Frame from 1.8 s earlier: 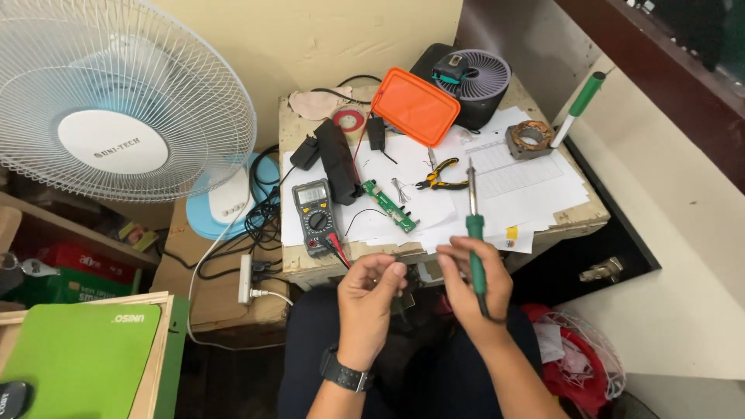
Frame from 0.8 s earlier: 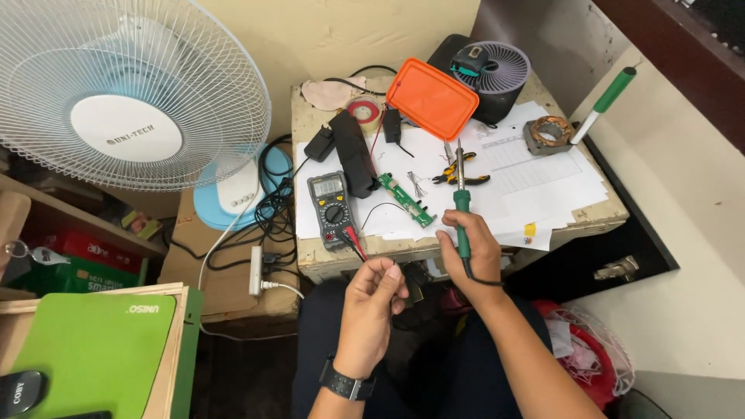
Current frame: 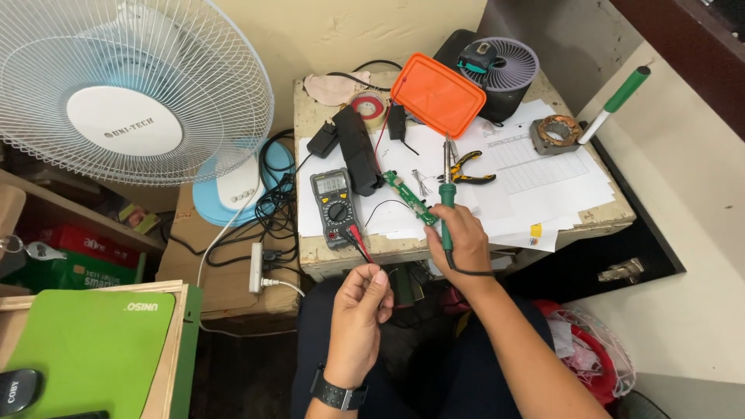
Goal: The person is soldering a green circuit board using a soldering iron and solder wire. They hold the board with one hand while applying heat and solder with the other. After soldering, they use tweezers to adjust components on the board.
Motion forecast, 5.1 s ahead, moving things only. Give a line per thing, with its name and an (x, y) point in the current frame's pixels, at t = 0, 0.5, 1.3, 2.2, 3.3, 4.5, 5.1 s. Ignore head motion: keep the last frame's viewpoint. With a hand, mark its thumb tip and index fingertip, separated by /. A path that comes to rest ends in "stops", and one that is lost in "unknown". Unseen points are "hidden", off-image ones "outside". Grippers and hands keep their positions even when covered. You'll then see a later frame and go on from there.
green soldering iron: (447, 198) (447, 196) (505, 205) (493, 231) (498, 243) stops
green circuit board: (410, 198) (410, 199) (437, 224) (424, 253) (427, 256) stops
short piece of solder wire: (381, 268) (387, 268) (401, 273) (428, 277) stops
left hand: (382, 273)/(382, 276) (389, 276)/(389, 277) (404, 282)/(403, 286) (425, 283)/(423, 280) (430, 287)/(429, 284) stops
right hand: (429, 228)/(431, 212) (422, 231)/(432, 210) (471, 232)/(485, 221) (478, 250)/(488, 245) (480, 269)/(498, 260) stops

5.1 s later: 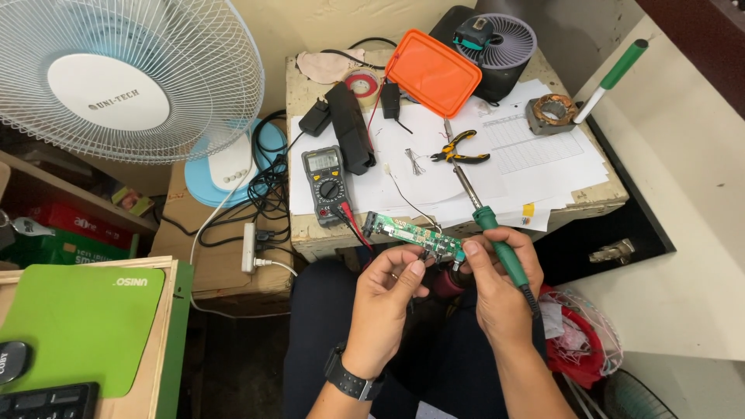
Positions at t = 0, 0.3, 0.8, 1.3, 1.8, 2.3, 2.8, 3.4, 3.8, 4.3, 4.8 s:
green soldering iron: (485, 219) (486, 219) (486, 219) (486, 218) (484, 218) (485, 216) (490, 201) (506, 195) (608, 117) (596, 98) (591, 58)
green circuit board: (416, 235) (417, 236) (416, 236) (415, 237) (415, 240) (415, 239) (426, 239) (456, 251) (452, 256) (445, 248) (442, 249)
left hand: (421, 264)/(421, 262) (421, 265)/(421, 263) (420, 266)/(420, 264) (421, 265)/(420, 264) (420, 265)/(421, 263) (420, 264)/(420, 264) (414, 272)/(406, 268) (435, 262)/(432, 243) (441, 274)/(428, 251) (435, 267)/(420, 243) (434, 268)/(418, 249)
right hand: (470, 244)/(486, 235) (470, 244)/(487, 236) (469, 244)/(486, 235) (470, 244)/(487, 235) (470, 244)/(485, 234) (467, 243)/(484, 234) (478, 228)/(492, 218) (499, 229)/(512, 215) (616, 109)/(608, 116) (586, 90)/(583, 102) (565, 63)/(585, 67)

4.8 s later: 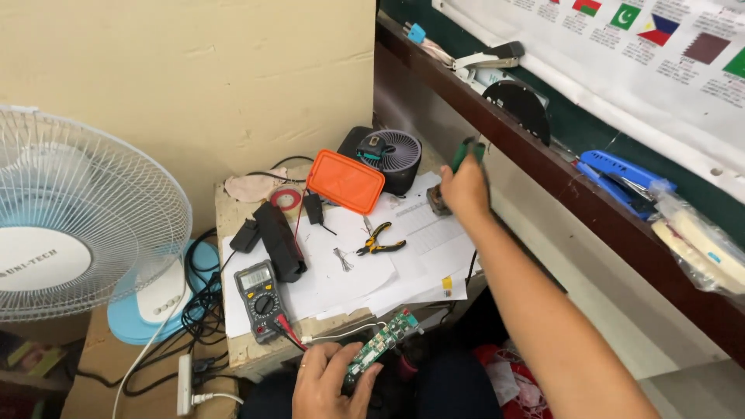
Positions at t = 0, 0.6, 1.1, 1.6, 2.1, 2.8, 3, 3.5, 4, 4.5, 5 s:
green soldering iron: (461, 159) (446, 186) stops
green circuit board: (381, 342) (366, 317) (387, 309) (353, 325) (350, 349) (357, 400) outside outside outside stops
metal tweezers: (368, 226) (368, 226) (368, 226) (368, 226) (362, 222) (458, 346) (465, 404) outside outside stops
left hand: (377, 363)/(359, 347) (366, 334)/(352, 317) (394, 328)/(382, 311) (345, 327)/(369, 328) (329, 342)/(367, 343) (367, 418)/(383, 407) outside outside outside outside outside
right hand: (445, 165)/(460, 165) (425, 260)/(413, 246) (405, 294)/(403, 269) (377, 227)/(376, 225) (362, 222)/(367, 225) (447, 345)/(442, 303) (461, 405)/(439, 381) outside outside outside outside

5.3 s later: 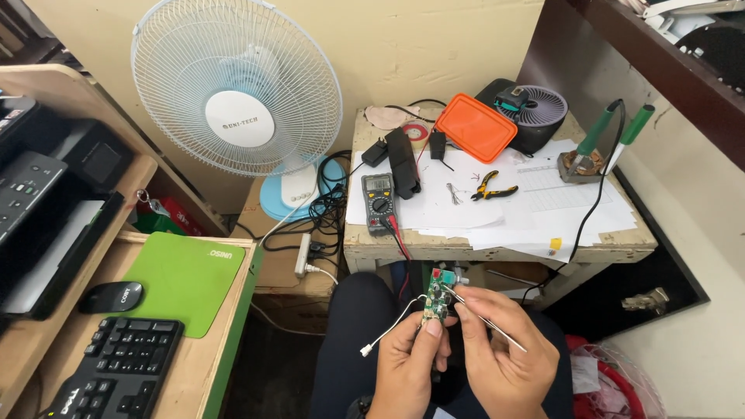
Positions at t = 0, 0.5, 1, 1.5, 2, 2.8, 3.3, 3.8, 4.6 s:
green circuit board: (435, 307) (438, 307) (441, 306) (442, 304) (442, 305) (445, 305) (444, 304) (444, 306) (430, 291)
metal tweezers: (485, 320) (486, 317) (497, 316) (490, 312) (491, 311) (508, 306) (504, 305) (495, 306) (551, 270)
left hand: (435, 320)/(458, 323) (436, 319)/(461, 324) (439, 316)/(463, 324) (440, 316)/(463, 324) (441, 316)/(463, 323) (441, 314)/(465, 326) (442, 315)/(464, 326) (441, 316)/(461, 325) (429, 302)/(437, 308)
right hand: (460, 307)/(467, 302) (462, 306)/(467, 300) (470, 306)/(478, 300) (467, 300)/(471, 295) (466, 302)/(473, 295) (480, 300)/(489, 296) (476, 300)/(483, 293) (469, 300)/(473, 293) (546, 270)/(545, 264)

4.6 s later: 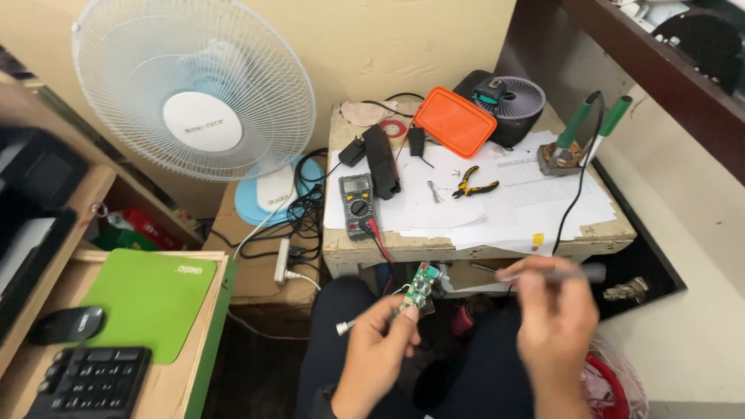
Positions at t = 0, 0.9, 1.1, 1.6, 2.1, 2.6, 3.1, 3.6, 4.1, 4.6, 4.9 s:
green circuit board: (413, 298) (458, 228) (461, 241) (458, 267) (455, 276) stops
metal tweezers: (536, 275) (515, 199) stops
left hand: (412, 310)/(421, 316) (449, 235)/(447, 222) (455, 247)/(453, 233) (457, 276)/(452, 260) (454, 287)/(447, 272) (452, 288)/(446, 274) (452, 285)/(447, 271) (453, 280)/(447, 264) (455, 282)/(448, 267) stops
right hand: (530, 273)/(528, 267) (491, 229)/(485, 212) (498, 244)/(492, 230) (504, 267)/(495, 252) (499, 276)/(491, 259) (499, 277)/(490, 260) (498, 275)/(490, 259) (497, 272)/(490, 258) (497, 275)/(491, 259) (497, 277)/(490, 263) (496, 279)/(490, 266)

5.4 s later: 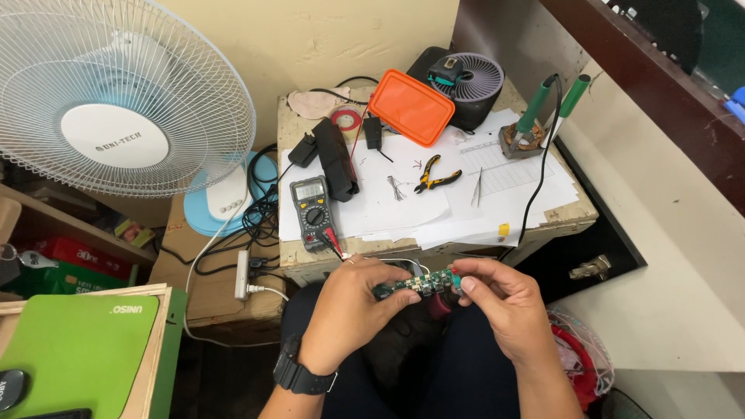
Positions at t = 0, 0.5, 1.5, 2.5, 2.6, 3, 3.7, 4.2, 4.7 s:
green circuit board: (419, 283) (419, 283) (419, 283) (420, 283) (419, 283) (419, 284) (420, 285) (421, 286) (431, 316)
left hand: (419, 297)/(411, 280) (420, 299)/(411, 279) (420, 297)/(411, 278) (420, 296)/(412, 277) (421, 295)/(411, 278) (419, 297)/(411, 278) (420, 298)/(412, 278) (419, 296)/(417, 282) (427, 305)/(444, 324)

